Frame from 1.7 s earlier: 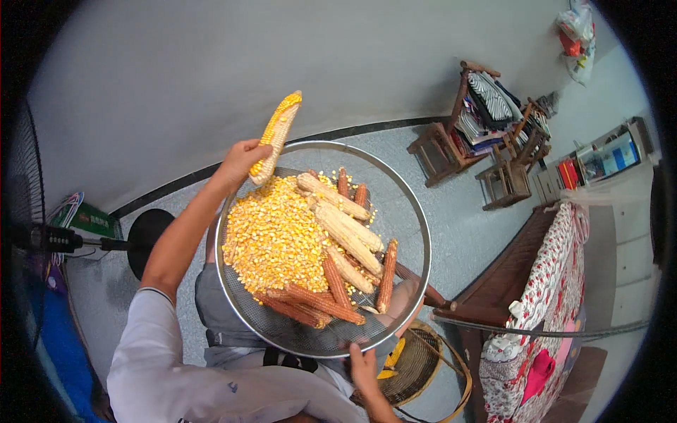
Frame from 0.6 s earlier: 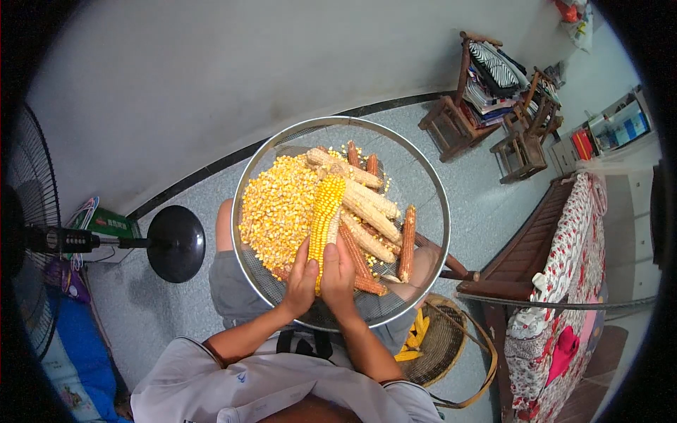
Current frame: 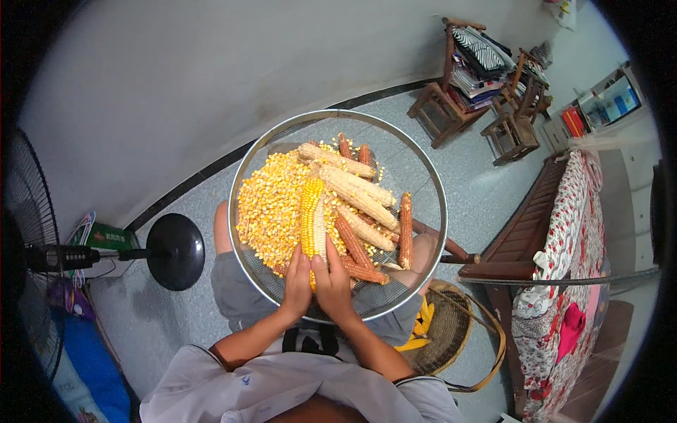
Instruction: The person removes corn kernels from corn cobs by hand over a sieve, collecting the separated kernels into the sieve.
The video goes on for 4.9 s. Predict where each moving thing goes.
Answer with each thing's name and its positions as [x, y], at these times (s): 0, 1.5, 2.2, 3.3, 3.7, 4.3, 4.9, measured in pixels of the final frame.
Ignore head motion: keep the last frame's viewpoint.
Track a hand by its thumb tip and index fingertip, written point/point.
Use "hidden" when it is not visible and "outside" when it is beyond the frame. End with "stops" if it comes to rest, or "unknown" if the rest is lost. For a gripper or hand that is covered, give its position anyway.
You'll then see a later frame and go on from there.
partly shelled yellow corn cob: [313, 231] [307, 231] [315, 239] [328, 249] stops
left hand: [304, 255]/[306, 243] [289, 250]/[306, 246] [299, 256]/[314, 252] [307, 272]/[317, 259] [308, 268]/[326, 269] [310, 270]/[318, 259] [311, 266]/[330, 265]
right hand: [316, 259]/[323, 236] [318, 267]/[321, 245] [338, 255]/[335, 242] [359, 202]/[346, 195] [359, 198]/[345, 193] [360, 199]/[346, 196] [357, 200]/[342, 190]

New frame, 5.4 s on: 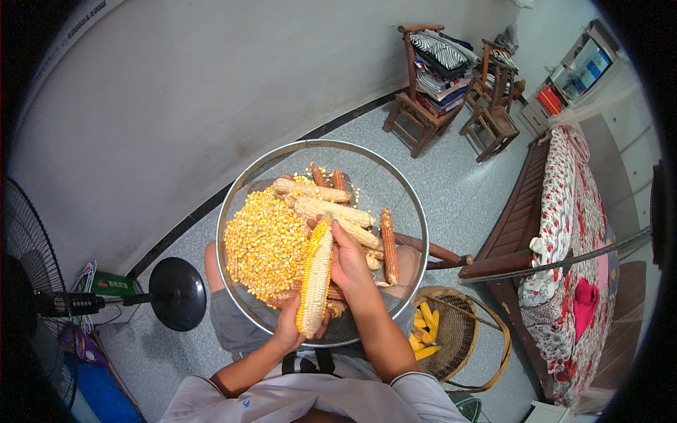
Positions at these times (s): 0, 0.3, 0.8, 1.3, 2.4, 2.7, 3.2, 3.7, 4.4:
left hand: [297, 293]/[322, 300] [294, 293]/[320, 303] [306, 297]/[305, 282] [301, 296]/[304, 282] [304, 295]/[308, 284] [306, 297]/[303, 282] stops
right hand: [335, 224]/[318, 217] [329, 232]/[316, 217] [322, 242]/[314, 232] [308, 254]/[321, 233] [321, 259]/[321, 247] [315, 270]/[326, 250] [310, 279]/[324, 251] [321, 282]/[324, 261] [319, 287]/[326, 265]

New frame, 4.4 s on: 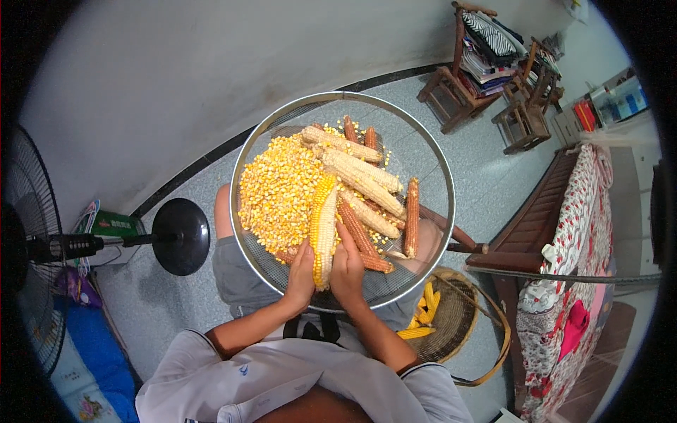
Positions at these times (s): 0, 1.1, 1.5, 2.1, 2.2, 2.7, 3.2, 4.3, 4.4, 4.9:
partly shelled yellow corn cob: [323, 232] [320, 226] [317, 220] [325, 223] [321, 225] [322, 222] [344, 234] [339, 236] stops
left hand: [307, 247]/[312, 237] [305, 245]/[313, 232] [304, 241]/[315, 233] [312, 244]/[315, 232] [308, 242]/[319, 232] [305, 237]/[324, 233] [327, 270]/[327, 246] [323, 262]/[332, 247] stops
right hand: [335, 248]/[344, 225] [343, 248]/[342, 230] [326, 256]/[334, 234] [330, 242]/[334, 223] [340, 240]/[340, 226] [343, 249]/[344, 229] [379, 203]/[375, 185] [362, 201]/[360, 186] [356, 202]/[360, 184] [346, 211]/[365, 189]

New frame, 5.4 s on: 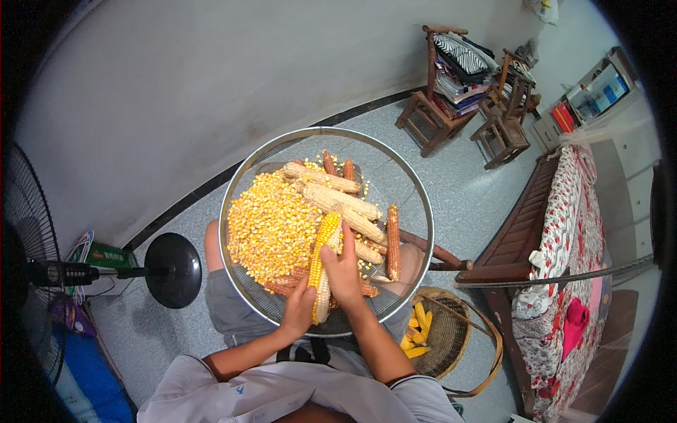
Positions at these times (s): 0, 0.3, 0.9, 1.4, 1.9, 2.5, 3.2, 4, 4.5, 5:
partly shelled yellow corn cob: [320, 266] [321, 267] [325, 269] [322, 266] [322, 265] [323, 263] [325, 256] [319, 253] [316, 251] [315, 249]
left hand: [312, 287]/[318, 274] [312, 289]/[318, 275] [314, 289]/[318, 275] [314, 289]/[311, 273] [313, 288]/[311, 272] [312, 285]/[313, 270] [317, 283]/[313, 262] [312, 284]/[303, 261] stops
right hand: [328, 246]/[342, 223] [329, 250]/[342, 227] [339, 250]/[339, 232] [323, 255]/[338, 234] [328, 261]/[338, 240] [337, 261]/[341, 245] [337, 248]/[329, 234] [331, 259]/[316, 256] [323, 270]/[325, 250] [323, 273]/[327, 254]

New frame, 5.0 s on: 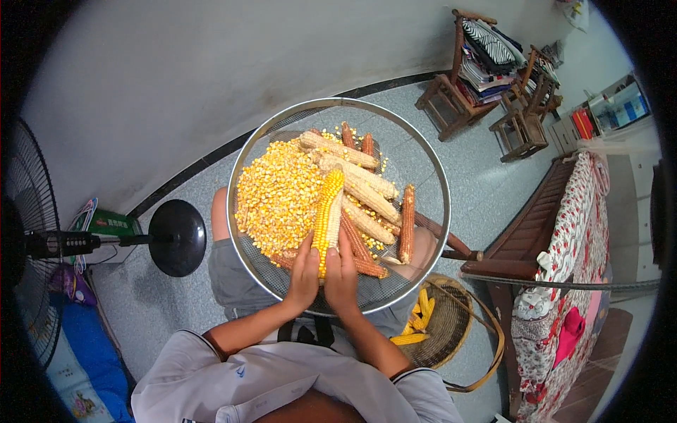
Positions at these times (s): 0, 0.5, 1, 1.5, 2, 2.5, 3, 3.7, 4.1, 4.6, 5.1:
left hand: [312, 252]/[312, 234] [311, 247]/[314, 233] [308, 244]/[327, 242] [313, 242]/[333, 247] [315, 244]/[333, 245] [320, 248]/[336, 246] [320, 253]/[325, 239] [323, 252]/[325, 238] [326, 255]/[324, 239] [317, 251]/[317, 241] [314, 251]/[319, 242]
right hand: [333, 250]/[339, 230] [332, 255]/[338, 233] [330, 261]/[341, 235] [341, 254]/[345, 232] [335, 256]/[349, 232] [353, 249]/[349, 233] [346, 244]/[340, 234] [335, 255]/[344, 234] [346, 252]/[343, 239] stops

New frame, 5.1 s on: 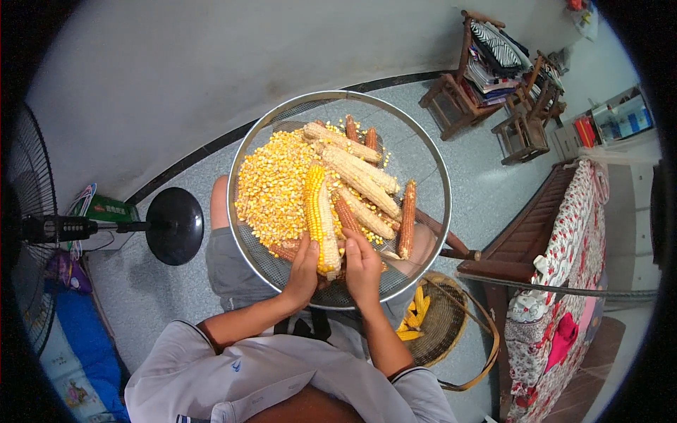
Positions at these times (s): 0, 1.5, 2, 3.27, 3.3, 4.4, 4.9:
partly shelled yellow corn cob: [320, 221] [328, 232] stops
left hand: [313, 242]/[318, 233] [315, 253]/[328, 249] [313, 254]/[328, 259] [321, 254]/[329, 257] [321, 254]/[330, 257] [330, 260]/[329, 250] [325, 259]/[326, 247]
right hand: [347, 243]/[345, 232] [329, 212]/[346, 188] [356, 195]/[347, 188] [344, 211]/[351, 197] [343, 211]/[351, 197] [351, 219]/[353, 204] [347, 220]/[345, 208]

